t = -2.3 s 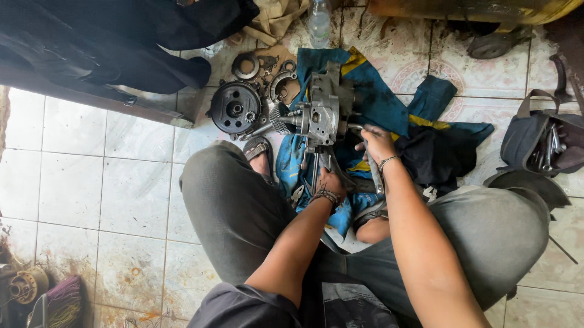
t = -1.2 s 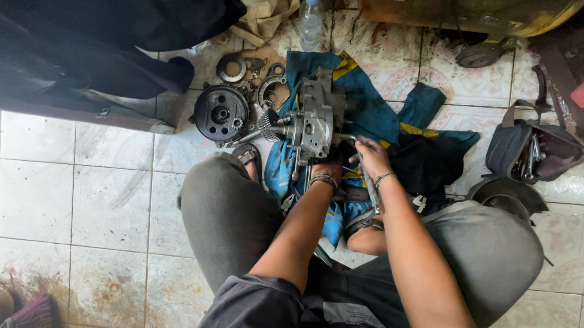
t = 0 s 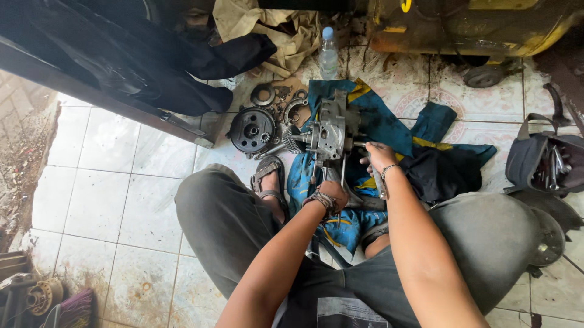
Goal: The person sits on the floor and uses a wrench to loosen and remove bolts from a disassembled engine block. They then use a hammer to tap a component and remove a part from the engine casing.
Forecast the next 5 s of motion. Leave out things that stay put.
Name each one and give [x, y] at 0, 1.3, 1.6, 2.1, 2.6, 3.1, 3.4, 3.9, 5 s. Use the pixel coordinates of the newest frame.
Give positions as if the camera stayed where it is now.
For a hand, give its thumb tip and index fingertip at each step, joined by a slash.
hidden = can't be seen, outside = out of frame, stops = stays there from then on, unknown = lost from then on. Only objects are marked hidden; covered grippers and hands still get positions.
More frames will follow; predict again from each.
L-shaped steel socket wrench: [376, 173] [361, 184] [359, 183] [358, 180] [361, 186] [361, 183] [361, 186] [370, 187] [379, 182]
left hand: [347, 192]/[336, 194] [340, 176]/[338, 181] [340, 175]/[338, 180] [351, 178]/[337, 173] [341, 173]/[338, 178] [341, 173]/[342, 181] [341, 172]/[343, 180] stops
right hand: [367, 143]/[366, 143] [360, 163]/[362, 154] [363, 162]/[365, 155] [359, 160]/[363, 156] [361, 152]/[358, 157] [365, 143]/[361, 156] [353, 143]/[359, 159] [367, 141]/[369, 160] [366, 148]/[363, 147]

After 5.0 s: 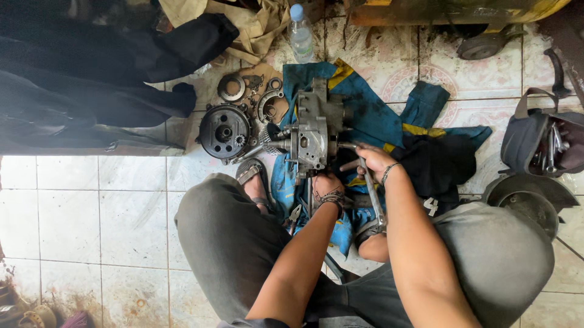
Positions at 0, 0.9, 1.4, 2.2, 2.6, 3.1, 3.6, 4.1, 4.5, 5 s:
L-shaped steel socket wrench: [370, 185] [378, 165] [374, 162] [367, 158] [374, 158] [375, 159] [367, 164] [369, 168] [353, 170] [351, 189]
left hand: [328, 171]/[328, 177] [328, 171]/[328, 177] [327, 170]/[327, 180] [323, 171]/[322, 179] [327, 165]/[331, 178] [316, 156]/[325, 176] [317, 153]/[325, 175] [319, 153]/[327, 174] [316, 151]/[325, 173] [318, 148]/[324, 173]
right hand: [354, 149]/[351, 145] [357, 140]/[353, 142] [369, 128]/[345, 144] [345, 142]/[344, 147] [350, 140]/[350, 147] [350, 138]/[352, 147] [347, 148]/[346, 149] [346, 160]/[363, 148] [352, 196]/[362, 181] [347, 143]/[345, 144]

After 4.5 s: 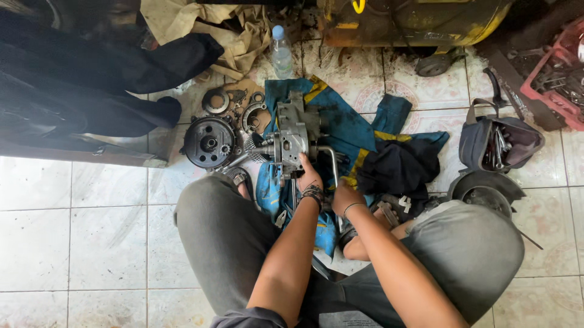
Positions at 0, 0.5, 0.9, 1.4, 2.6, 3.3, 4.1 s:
L-shaped steel socket wrench: [335, 173] [334, 191] [331, 191] [345, 194] [355, 154] [355, 150] [356, 149]
right hand: [335, 198]/[343, 183] [329, 148]/[326, 150] [326, 151]/[323, 152] [322, 153]/[332, 156] [393, 137]/[388, 141] [384, 135]/[387, 133] [387, 119]/[396, 129]

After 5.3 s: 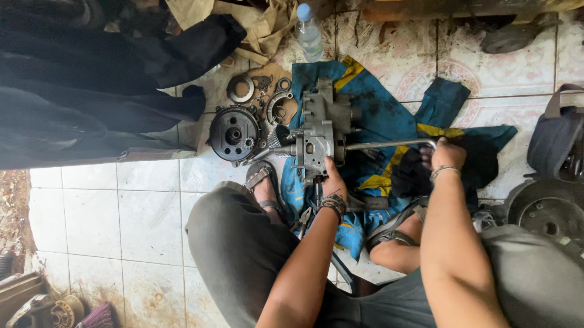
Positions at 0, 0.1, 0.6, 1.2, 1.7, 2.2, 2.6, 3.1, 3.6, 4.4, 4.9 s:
L-shaped steel socket wrench: [394, 143] [396, 143] [392, 145] [390, 145] [386, 153] [388, 148] [385, 150] [380, 146] [379, 139] [384, 137] [389, 137]
right hand: [431, 138]/[422, 155] [432, 139]/[429, 151] [436, 134]/[433, 152] [433, 137]/[431, 138] [422, 137]/[422, 149] [433, 125]/[434, 130] [420, 144]/[418, 151] [411, 130]/[414, 122] [420, 118]/[421, 119] [445, 127]/[434, 133] [450, 134]/[435, 135]

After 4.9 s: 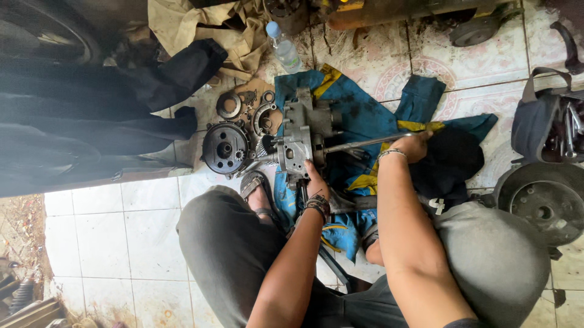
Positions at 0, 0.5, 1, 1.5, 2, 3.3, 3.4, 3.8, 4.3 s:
right hand: [430, 133]/[419, 135] [426, 150]/[410, 137] [418, 120]/[406, 129] [420, 111]/[413, 112] [431, 134]/[424, 136] [409, 128]/[418, 134] [407, 130]/[424, 134] [410, 131]/[420, 138] [410, 125]/[411, 126]

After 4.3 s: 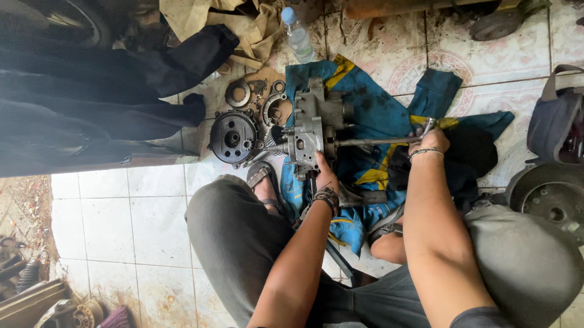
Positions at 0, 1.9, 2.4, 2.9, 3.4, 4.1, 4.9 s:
L-shaped steel socket wrench: [383, 141] [442, 128] [450, 158] [425, 143] [413, 141] [414, 124] [410, 138]
thin metal rod: hidden [352, 180] [353, 154] [340, 138] [350, 155] [327, 119] [327, 113]
left hand: [318, 148]/[333, 172] [359, 178]/[363, 183] [359, 173]/[360, 171] [358, 172]/[356, 163] [365, 189]/[357, 175] [338, 145]/[335, 149] [327, 145]/[308, 130]
right hand: [424, 121]/[424, 122] [580, 103]/[543, 93] outside/[569, 134] [471, 109]/[462, 112] [448, 101]/[442, 105] [451, 100]/[449, 103] [432, 127]/[434, 127]

